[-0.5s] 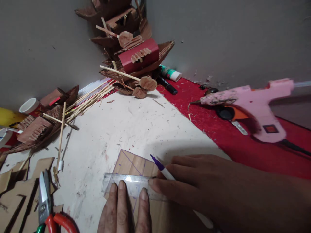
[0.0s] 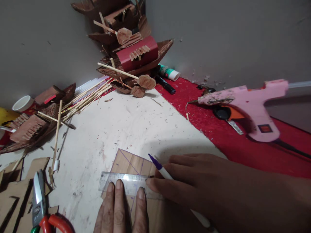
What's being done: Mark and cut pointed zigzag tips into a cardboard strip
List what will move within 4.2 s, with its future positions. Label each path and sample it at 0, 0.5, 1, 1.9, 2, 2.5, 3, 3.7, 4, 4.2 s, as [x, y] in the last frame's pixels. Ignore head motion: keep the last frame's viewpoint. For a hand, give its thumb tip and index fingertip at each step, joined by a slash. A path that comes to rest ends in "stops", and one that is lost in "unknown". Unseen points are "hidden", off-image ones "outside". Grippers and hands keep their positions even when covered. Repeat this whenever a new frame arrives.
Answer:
white marker with purple tip: [177, 188] [211, 196] [129, 158] [118, 158] [119, 157] [128, 156] [140, 157] [193, 149] [185, 170] [181, 172]
clear plastic ruler: [147, 187] [150, 186] [151, 190] [151, 190] [151, 188] [150, 187] [148, 187] [149, 192] [157, 209] [164, 223]
right hand: [182, 202]/[151, 192] [172, 198]/[135, 172] [116, 175]/[114, 179] [112, 172]/[110, 178] [113, 172]/[112, 179] [128, 173]/[128, 181] [139, 175]/[138, 183] [149, 158]/[143, 161] [164, 172]/[153, 165] [165, 175]/[155, 168]

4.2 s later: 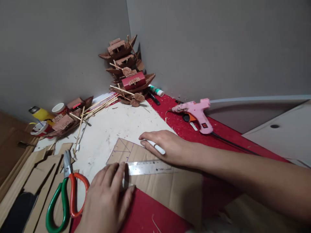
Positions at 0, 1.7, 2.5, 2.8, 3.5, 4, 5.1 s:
white marker with purple tip: [153, 145] [154, 159] [148, 166] [150, 169] [160, 208] [153, 204] [140, 187]
clear plastic ruler: [141, 168] [131, 184] [121, 187] [117, 182] [114, 171] [113, 168] [114, 166]
cardboard strip with zigzag markings: [155, 177] [161, 195] [153, 197] [148, 192] [145, 190] [141, 188] [136, 169]
left hand: [127, 184]/[125, 163] [126, 217]/[122, 205] [120, 179]/[107, 158] [115, 173]/[106, 155] [113, 163]/[106, 149] [111, 160]/[106, 147] [110, 159]/[109, 139]
right hand: [144, 145]/[141, 145] [146, 160]/[146, 155] [144, 178]/[131, 155] [149, 187]/[131, 160] [172, 219]/[133, 200] outside/[127, 196] [138, 194]/[131, 196]

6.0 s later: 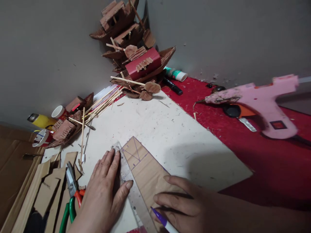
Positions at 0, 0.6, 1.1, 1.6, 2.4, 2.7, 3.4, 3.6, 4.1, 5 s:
white marker with purple tip: [168, 225] [172, 231] [170, 227] [166, 223] [172, 229] [171, 229] [180, 225] [172, 193] [134, 148] [134, 150]
clear plastic ruler: [130, 184] [129, 186] [126, 185] [126, 185] [125, 186] [125, 187] [126, 192] [126, 193] [128, 195] [128, 195]
left hand: [125, 180]/[120, 153] [125, 181]/[121, 154] [128, 182]/[119, 152] [126, 183]/[120, 152] [127, 185]/[119, 152] [128, 185]/[120, 152] [129, 186]/[118, 153] [130, 188]/[118, 154] stops
right hand: outside outside outside [169, 232]/[156, 227] outside outside outside/[148, 224] [141, 193]/[129, 186] [125, 152]/[127, 154] [125, 154]/[128, 158]

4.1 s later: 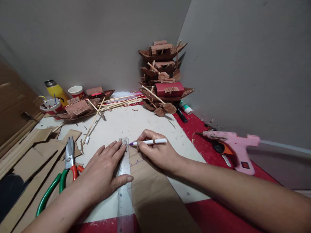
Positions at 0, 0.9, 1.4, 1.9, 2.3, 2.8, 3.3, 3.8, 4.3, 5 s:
white marker with purple tip: [148, 142] [147, 144] [149, 149] [149, 154] [150, 159] [152, 156] [153, 153] [160, 139] [162, 137] [165, 139]
clear plastic ruler: [125, 183] [125, 182] [125, 183] [125, 183] [125, 183] [125, 183] [125, 183] [114, 181] [104, 174] [122, 154]
right hand: [138, 144]/[139, 146] [138, 145]/[139, 149] [138, 151]/[141, 156] [141, 156]/[142, 160] [142, 163]/[143, 166] [143, 158]/[143, 162] [142, 155]/[144, 160] [147, 132]/[139, 137] [149, 131]/[140, 130] [145, 143]/[139, 137]

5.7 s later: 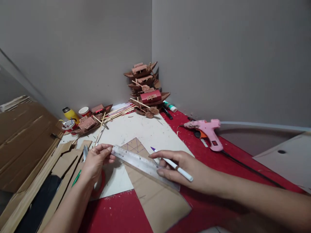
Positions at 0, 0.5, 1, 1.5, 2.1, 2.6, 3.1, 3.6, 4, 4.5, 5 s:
white marker with purple tip: [172, 164] [160, 169] [159, 169] [165, 159] [173, 159] [167, 167] [167, 165] [167, 165] [166, 161] stops
clear plastic ruler: [144, 168] [138, 163] [140, 163] [141, 150] [148, 156] [145, 163] stops
cardboard strip with zigzag markings: [152, 184] [152, 184] [152, 184] [148, 176] [159, 169] [155, 166] stops
left hand: [114, 148]/[112, 147] [115, 151]/[113, 150] [118, 161]/[118, 150] [140, 194]/[134, 168] [157, 185]/[150, 167] [127, 168]/[127, 156] [131, 175]/[129, 157] stops
right hand: [158, 171]/[150, 160] [156, 175]/[144, 160] [156, 176]/[143, 157] [156, 162]/[148, 147] [163, 160]/[155, 149] [161, 168]/[150, 160] [164, 172]/[151, 160] [163, 172]/[151, 158] [158, 171]/[151, 159] [162, 169]/[152, 160] [159, 168]/[153, 160]

